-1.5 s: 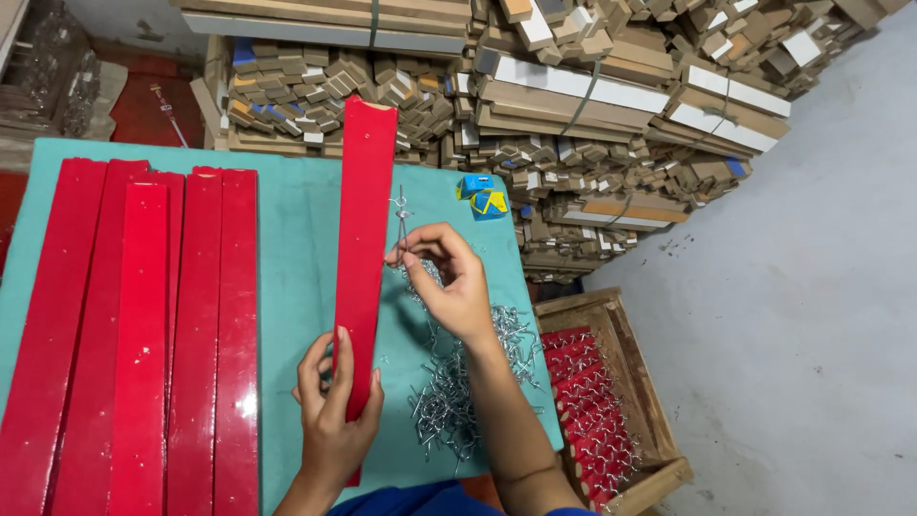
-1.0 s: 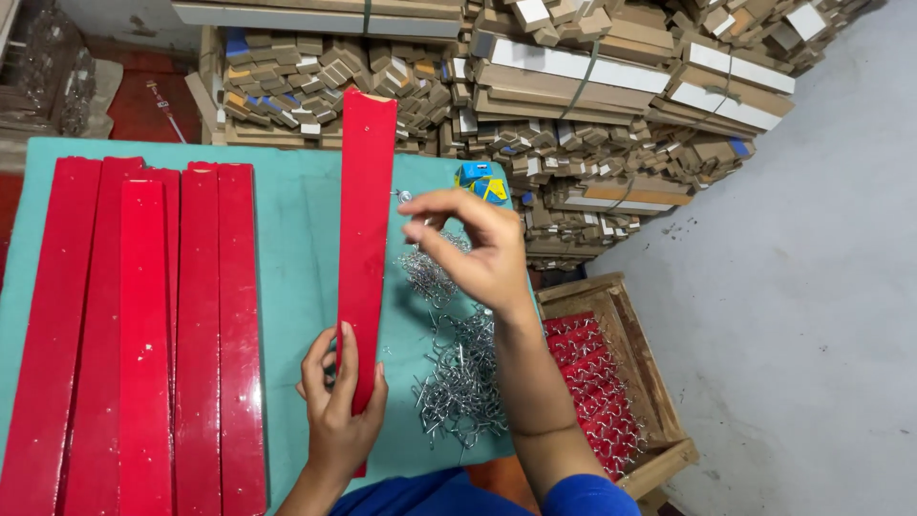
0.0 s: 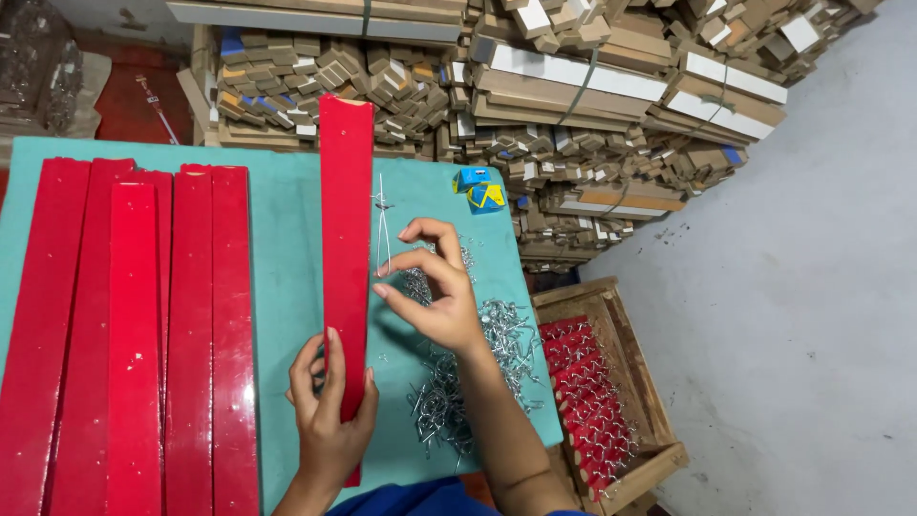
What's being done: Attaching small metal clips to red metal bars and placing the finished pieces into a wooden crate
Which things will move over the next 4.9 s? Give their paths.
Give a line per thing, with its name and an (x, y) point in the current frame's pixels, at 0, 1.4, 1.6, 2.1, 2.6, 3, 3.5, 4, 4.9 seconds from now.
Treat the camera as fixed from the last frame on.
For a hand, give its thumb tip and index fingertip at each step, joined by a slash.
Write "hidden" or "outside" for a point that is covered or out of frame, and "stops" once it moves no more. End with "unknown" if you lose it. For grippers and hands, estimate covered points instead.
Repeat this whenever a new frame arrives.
red bar: (345, 272) (354, 274) (362, 276) (348, 272) (339, 271) (316, 265) (308, 261) (338, 267) (342, 271)
long metal hook: (383, 226) (397, 222) (407, 189) (386, 200) (376, 199) (358, 249) (351, 256) (402, 202) (376, 231)
small metal screw eye: (378, 201) (388, 203) (401, 204) (379, 199) (367, 197) (335, 187) (329, 181) (368, 187) (372, 199)
left hand: (369, 373)/(337, 336) (372, 376)/(341, 340) (378, 379)/(348, 341) (369, 374)/(338, 339) (367, 373)/(331, 337) (356, 367)/(312, 332) (350, 365)/(305, 329) (365, 368)/(328, 330) (368, 376)/(332, 334)
right hand: (377, 284)/(384, 274) (387, 233)/(413, 238) (414, 132)/(436, 120) (382, 217)/(386, 205) (373, 234)/(382, 204) (363, 249)/(365, 242) (359, 256)/(364, 253) (420, 214)/(426, 211) (367, 280)/(370, 246)

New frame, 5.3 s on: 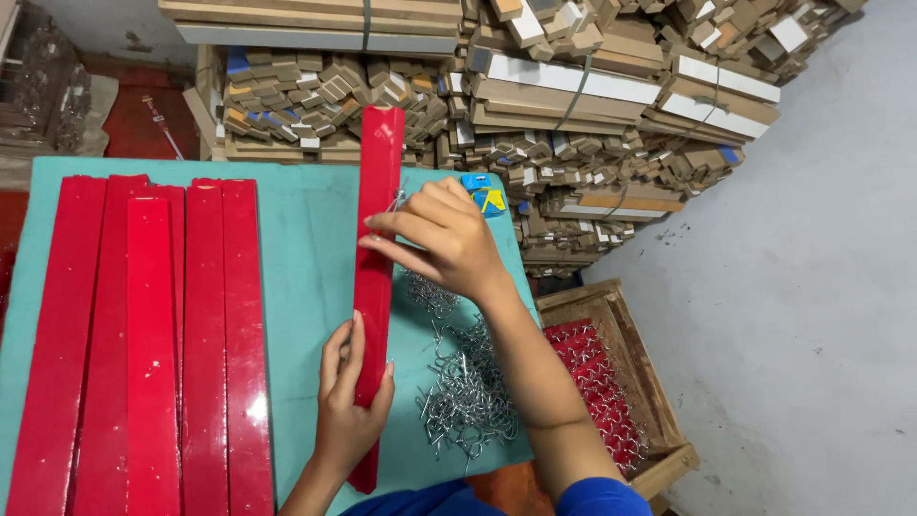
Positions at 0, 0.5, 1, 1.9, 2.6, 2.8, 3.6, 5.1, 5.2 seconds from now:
long metal hook: (391, 209) (400, 183) (415, 179) (385, 202) (353, 227) (368, 219) (417, 193) (407, 198) (404, 192)
small metal screw eye: (398, 199) (403, 189) (412, 195) (372, 187) hidden hidden (405, 199) (402, 208) (398, 204)
left hand: (389, 365)/(359, 319) (392, 366)/(362, 316) (388, 370)/(362, 321) (375, 361)/(346, 316) (384, 369)/(360, 325) (384, 371)/(363, 329) (379, 373)/(356, 332) (377, 374)/(356, 345) (377, 371)/(357, 341)
right hand: (363, 243)/(369, 222) (367, 146)/(375, 143) (413, 130)/(416, 136) (402, 230)/(408, 225) (331, 229)/(378, 211) (352, 169)/(375, 162) (447, 177)/(435, 177) (403, 168)/(427, 160) (404, 148)/(421, 153)

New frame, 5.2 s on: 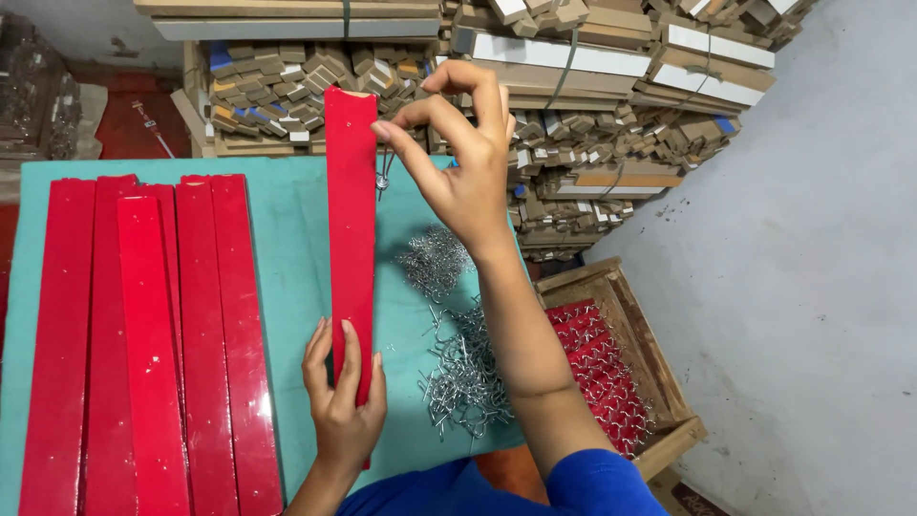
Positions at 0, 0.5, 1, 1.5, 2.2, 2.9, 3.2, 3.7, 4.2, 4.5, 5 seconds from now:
red bar: (352, 264) (359, 267) (354, 266) (358, 260) (342, 277) (346, 290) (340, 276) (326, 279) (326, 239) stops
long metal hook: (385, 169) (395, 153) (385, 176) hidden hidden hidden hidden hidden hidden hidden hidden
small metal screw eye: (380, 182) (389, 177) (380, 180) (365, 180) (351, 180) (356, 196) (354, 189) (350, 186) hidden hidden hidden
left hand: (375, 355)/(353, 325) (378, 350)/(357, 318) (376, 346)/(355, 315) (379, 344)/(357, 312) (366, 324)/(340, 286) (384, 411)/(350, 355) (364, 390)/(314, 332) (333, 366)/(296, 313) (323, 288)/(321, 288) (326, 288)/(320, 284) (313, 285)/(321, 294)
right hand: (381, 124)/(399, 129) (404, 97)/(403, 122) (389, 157)/(393, 176) (388, 172)/(398, 197) (409, 219)/(404, 220) (430, 243)/(426, 244) (410, 253)/(417, 236) (429, 258)/(426, 251) (437, 264)/(434, 260) (431, 272)/(430, 270) (381, 283)/(379, 280)

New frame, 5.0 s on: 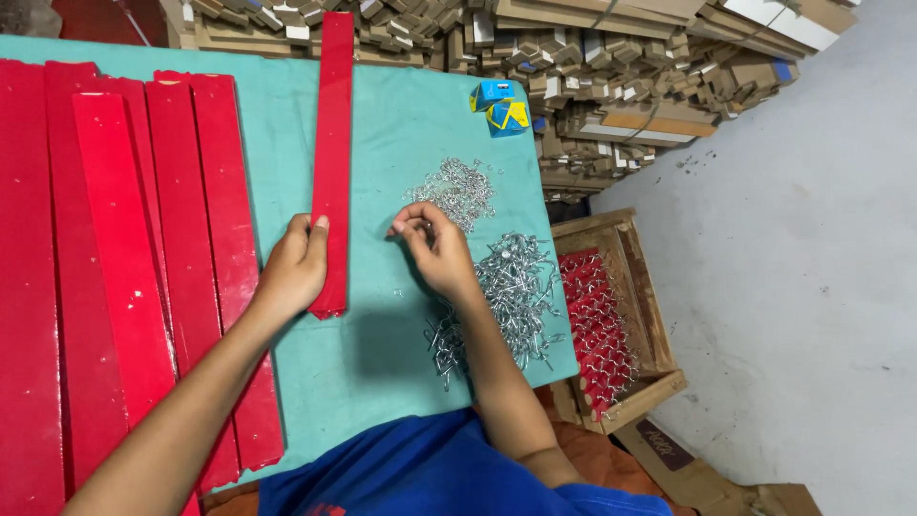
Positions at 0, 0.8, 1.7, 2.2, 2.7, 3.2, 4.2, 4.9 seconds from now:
long metal hook: hidden (407, 257) (401, 256) (402, 246) (388, 255) (383, 256) (373, 228) (370, 239)
small metal screw eye: hidden (359, 66) hidden hidden (335, 58) hidden hidden hidden
small metal screw eye: (390, 232) (364, 252) (362, 252) (357, 246) (355, 248) (353, 250) (357, 242) (348, 245)
right hand: (396, 225)/(394, 222) (370, 254)/(369, 246) (364, 254)/(363, 246) (366, 246)/(363, 239) (358, 247)/(361, 251) (355, 245)/(357, 251) (379, 232)/(381, 233) (386, 233)/(381, 228)

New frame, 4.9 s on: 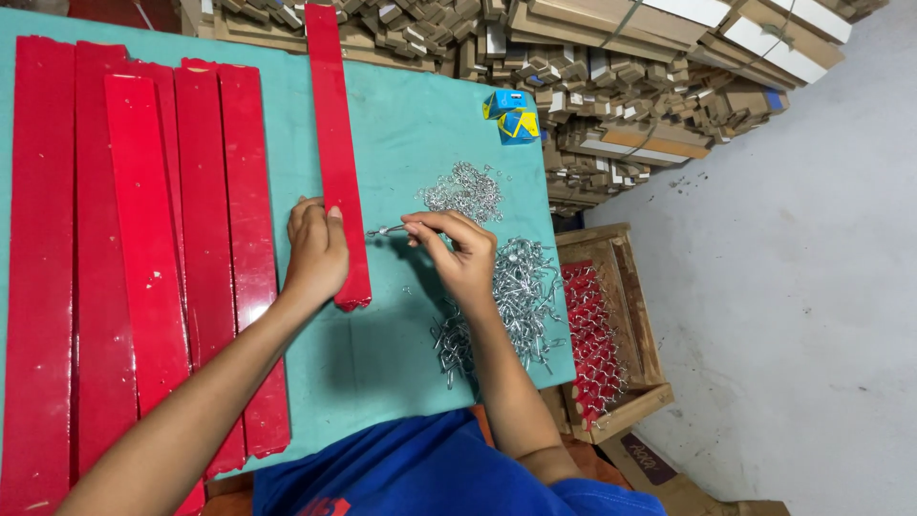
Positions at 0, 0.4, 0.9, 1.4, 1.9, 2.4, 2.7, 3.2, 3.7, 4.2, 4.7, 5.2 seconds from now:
long metal hook: (391, 229) (376, 216) (374, 227) (374, 245) (363, 214) (373, 231) (375, 244) (372, 230) (375, 222) (371, 245) (375, 209) (378, 225)
right hand: (407, 224)/(403, 219) (371, 187)/(369, 178) (383, 204)/(375, 224) (381, 298)/(385, 273) (346, 196)/(349, 170) (377, 235)/(368, 225) (376, 292)/(388, 276) (356, 252)/(365, 226) (375, 198)/(379, 212) (374, 282)/(386, 275) (372, 182)/(377, 176) (396, 217)/(382, 198)

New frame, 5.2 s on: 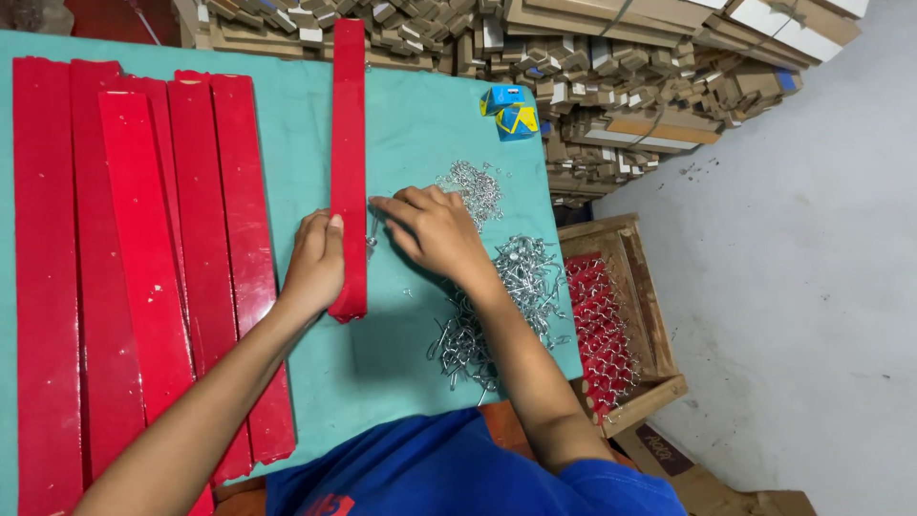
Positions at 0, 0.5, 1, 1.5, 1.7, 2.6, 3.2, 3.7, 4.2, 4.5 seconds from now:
red bar: (348, 171) (329, 162) (348, 156) (348, 150) (325, 147) (311, 141) (351, 138) (309, 141) (286, 148) (289, 145)
long metal hook: (374, 232) (368, 259) (372, 238) (380, 240) (370, 251) (372, 254) (377, 227) (367, 237) (357, 262) (360, 269)
small metal screw eye: (368, 66) (333, 49) hidden hidden hidden hidden hidden hidden hidden hidden
small metal screw eye: (370, 241) (362, 238) (372, 244) (374, 242) (364, 238) (364, 240) (374, 244) (357, 237) (347, 241) (356, 245)
left hand: (336, 219)/(342, 232) (324, 216)/(332, 224) (338, 218)/(344, 226) (339, 216)/(349, 224) (319, 210)/(331, 215) (324, 217)/(321, 211) (339, 224)/(341, 230) (307, 219)/(322, 218) (294, 216)/(296, 206) (305, 218)/(307, 210)
right hand: (391, 224)/(377, 205) (374, 295)/(388, 287) (354, 196)/(360, 183) (391, 234)/(387, 238) (381, 290)/(379, 277) (386, 273)/(383, 286) (379, 187)/(389, 200) (378, 215)/(378, 229) (365, 296)/(372, 289) (361, 300)/(368, 300)

